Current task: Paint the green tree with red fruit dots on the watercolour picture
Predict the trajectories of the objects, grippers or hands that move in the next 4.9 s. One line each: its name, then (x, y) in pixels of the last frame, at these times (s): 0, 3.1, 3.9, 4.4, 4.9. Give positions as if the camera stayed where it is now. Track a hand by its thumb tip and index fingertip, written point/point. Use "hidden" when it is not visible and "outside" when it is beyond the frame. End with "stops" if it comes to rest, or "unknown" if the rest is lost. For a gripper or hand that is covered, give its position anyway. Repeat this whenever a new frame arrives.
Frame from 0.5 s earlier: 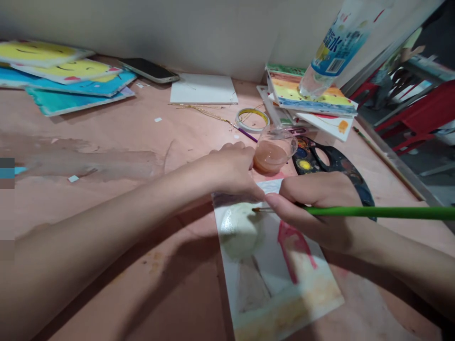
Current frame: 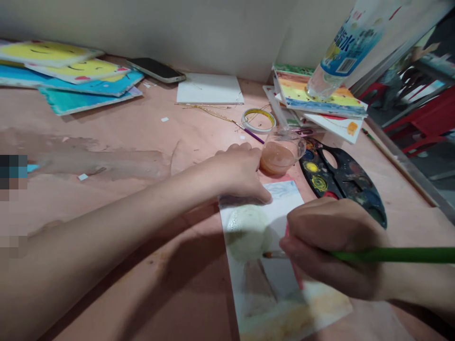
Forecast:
green-handled paintbrush: (363, 256) (366, 233) (373, 218) (375, 231) hidden
left hand: (271, 203)/(258, 168) (269, 198)/(260, 168) (272, 202)/(260, 169) (269, 200)/(258, 169) (267, 195)/(253, 168)
right hand: (276, 235)/(327, 263) (271, 202)/(308, 230) (285, 208)/(330, 237) (279, 205)/(321, 236) outside

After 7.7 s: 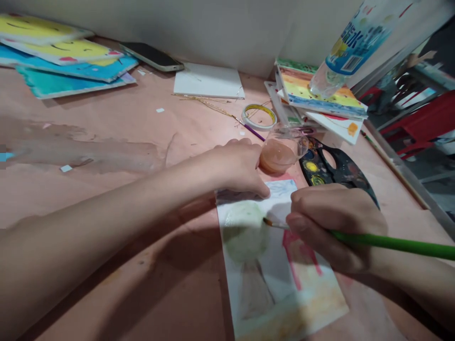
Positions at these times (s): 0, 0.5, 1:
green-handled paintbrush: (363, 240) (361, 279) (337, 267)
right hand: (285, 212)/(335, 240) (288, 254)/(324, 275) (264, 264)/(285, 266)

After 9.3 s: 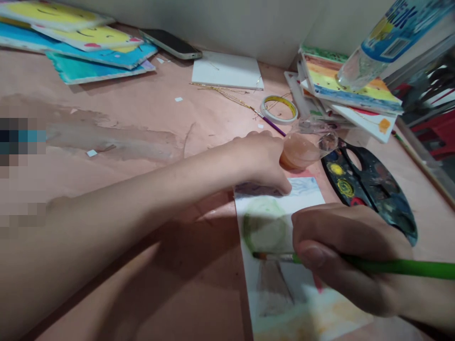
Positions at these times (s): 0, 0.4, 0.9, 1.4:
green-handled paintbrush: hidden (370, 266) (395, 261) (418, 224)

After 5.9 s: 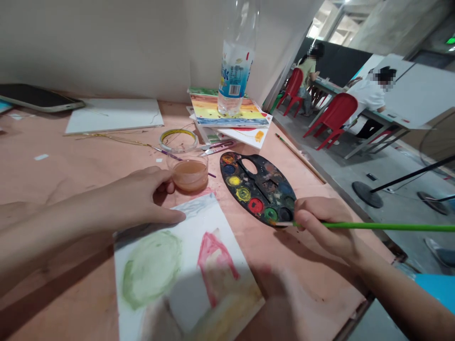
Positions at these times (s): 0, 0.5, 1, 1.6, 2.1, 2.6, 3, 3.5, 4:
green-handled paintbrush: (366, 225) (366, 222) (223, 218) (188, 225) (183, 232) (193, 231) (190, 234) (189, 236) (185, 270)
left hand: (183, 212)/(172, 194) (184, 211)/(173, 194) (179, 226)/(175, 202) (182, 224)/(183, 200) (186, 219)/(188, 200) (182, 221)/(182, 200) (181, 219)/(182, 201) (184, 227)/(180, 201) (185, 228)/(179, 201)
right hand: (294, 210)/(308, 232) (299, 211)/(313, 233) (132, 250)/(187, 258) (120, 250)/(162, 260) (112, 250)/(168, 258) (118, 252)/(173, 255) (121, 242)/(170, 253) (133, 240)/(190, 253) (123, 276)/(195, 274)

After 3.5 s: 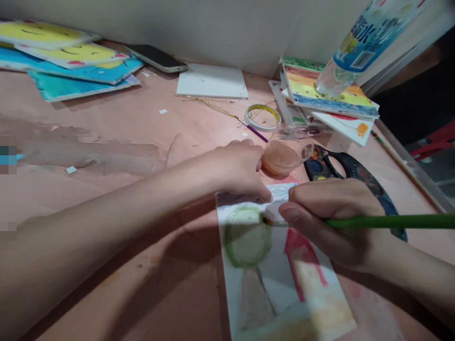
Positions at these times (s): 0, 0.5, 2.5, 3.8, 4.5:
green-handled paintbrush: (363, 222) (372, 261) hidden outside outside
left hand: (270, 200)/(259, 173) (271, 201)/(259, 173) (266, 188)/(251, 166) unknown
right hand: (277, 201)/(328, 236) (287, 234)/(343, 261) unknown

